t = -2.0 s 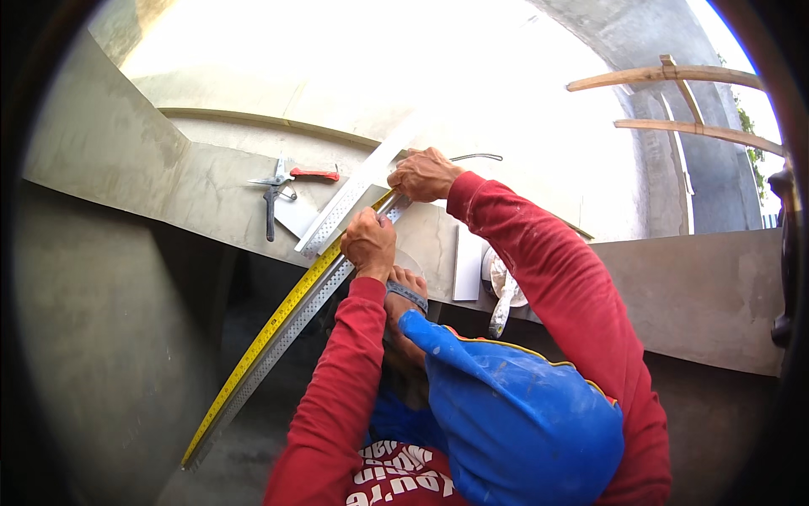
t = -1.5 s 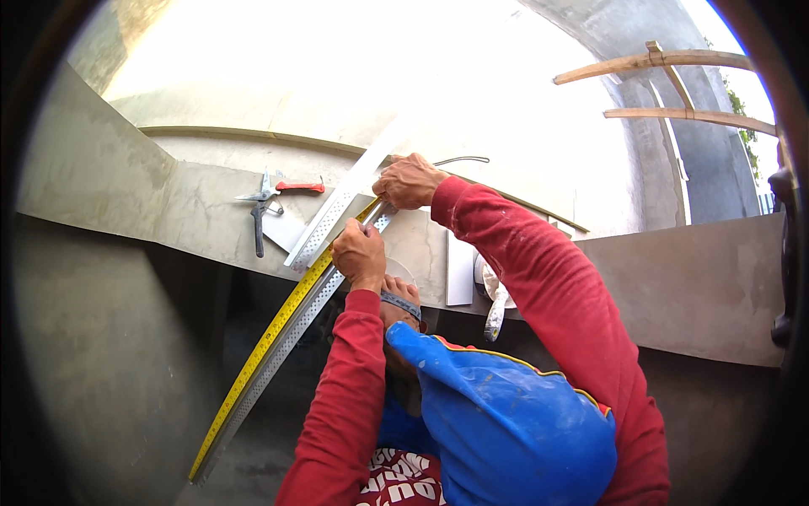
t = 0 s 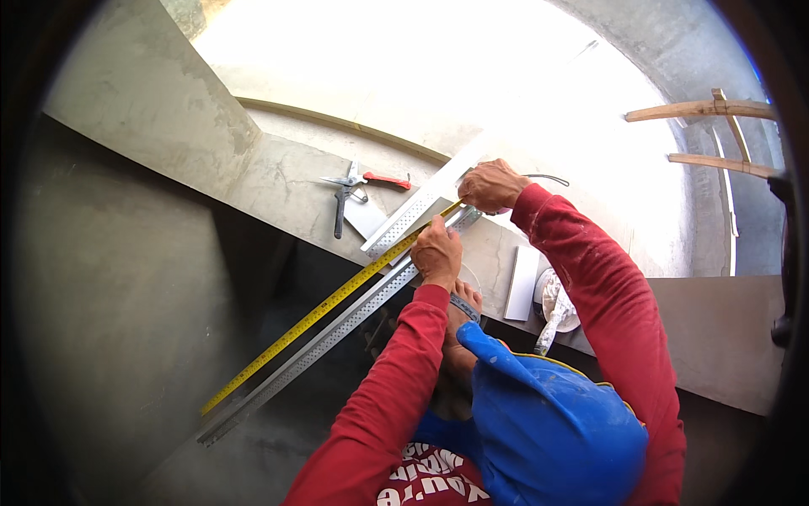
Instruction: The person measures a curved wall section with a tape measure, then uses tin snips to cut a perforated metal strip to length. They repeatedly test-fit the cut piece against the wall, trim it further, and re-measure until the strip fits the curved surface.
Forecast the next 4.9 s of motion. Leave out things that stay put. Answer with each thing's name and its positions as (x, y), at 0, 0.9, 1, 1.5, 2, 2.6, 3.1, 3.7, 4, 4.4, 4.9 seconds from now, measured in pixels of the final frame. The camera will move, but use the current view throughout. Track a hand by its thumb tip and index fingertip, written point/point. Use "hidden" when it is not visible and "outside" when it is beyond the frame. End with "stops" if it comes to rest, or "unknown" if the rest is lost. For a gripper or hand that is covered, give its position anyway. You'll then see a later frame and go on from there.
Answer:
pink tape measure with yellow blade: (451, 209) (511, 195) (505, 197) (369, 186) (488, 125) (271, 213) (271, 191) stops
long perforated metal strip: (354, 316) (357, 319) (356, 321) (356, 323) (358, 322) (360, 325) (355, 321) (357, 322) (359, 315) (366, 305) (371, 301)
tin snips with red and black handles: (353, 186) (353, 186) (353, 186) (353, 186) (353, 186) (353, 186) (353, 186) (349, 174) (396, 133) (507, 254) (485, 254)
right hand: (476, 197)/(482, 202) (471, 205)/(478, 212) (459, 209)/(469, 215) (379, 217)/(398, 172) (402, 154)/(412, 97) (259, 224)/(248, 201) (354, 197)/(393, 157) (347, 189)/(364, 180) (390, 145)/(406, 149) (508, 274)/(502, 267) (489, 272)/(487, 270)

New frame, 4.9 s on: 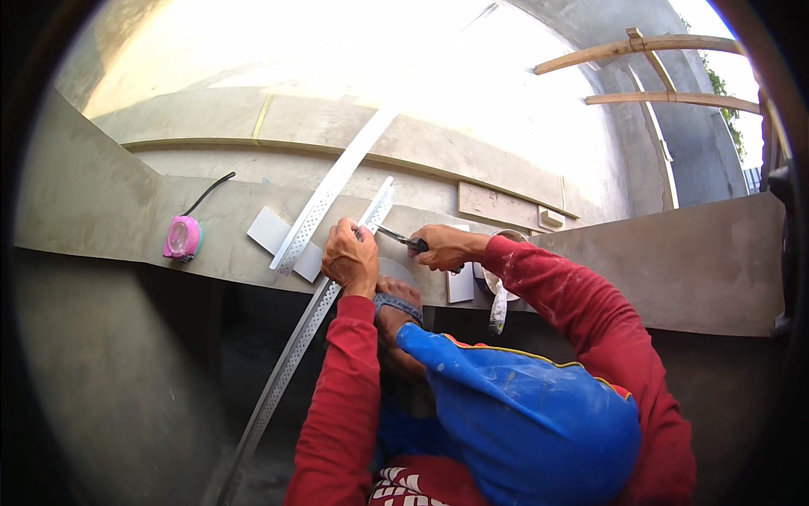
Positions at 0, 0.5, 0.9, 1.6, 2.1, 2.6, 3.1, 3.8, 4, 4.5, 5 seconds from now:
long perforated metal strip: (310, 323) (308, 322) (309, 322) (306, 330) (304, 352) (301, 359) (347, 241) (351, 246) (350, 241) stops
tin snips with red and black handles: (412, 243) (405, 245) (403, 246) (407, 246) (414, 244) (402, 246) stops
left hand: (361, 227)/(354, 231) (360, 226)/(352, 231) (360, 228)/(352, 232) (363, 230)/(355, 228) (361, 231)/(350, 237) (351, 236)/(339, 246) (337, 236)/(333, 256) (344, 236)/(342, 256) stops
right hand: (421, 260)/(419, 258) (415, 263)/(413, 260) (410, 263)/(415, 264) (406, 261)/(414, 259) (413, 258)/(420, 256) (403, 260)/(411, 255) (394, 263)/(398, 257) stops

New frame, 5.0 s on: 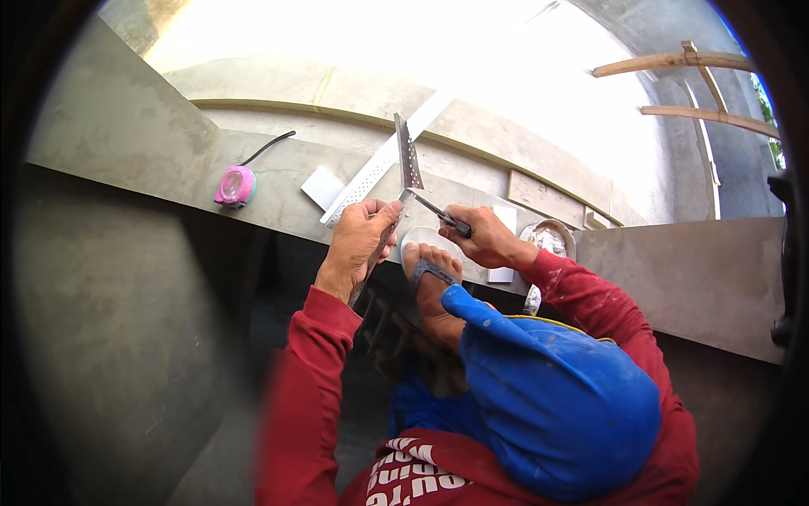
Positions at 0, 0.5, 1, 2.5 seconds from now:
long perforated metal strip: (402, 200) (299, 305) (299, 298) (286, 315)
tin snips with red and black handles: (449, 219) (448, 217) (452, 215) (436, 200)
left hand: (399, 201)/(396, 216) (394, 204)/(379, 208) (393, 190)/(376, 191) (400, 194)/(381, 198)

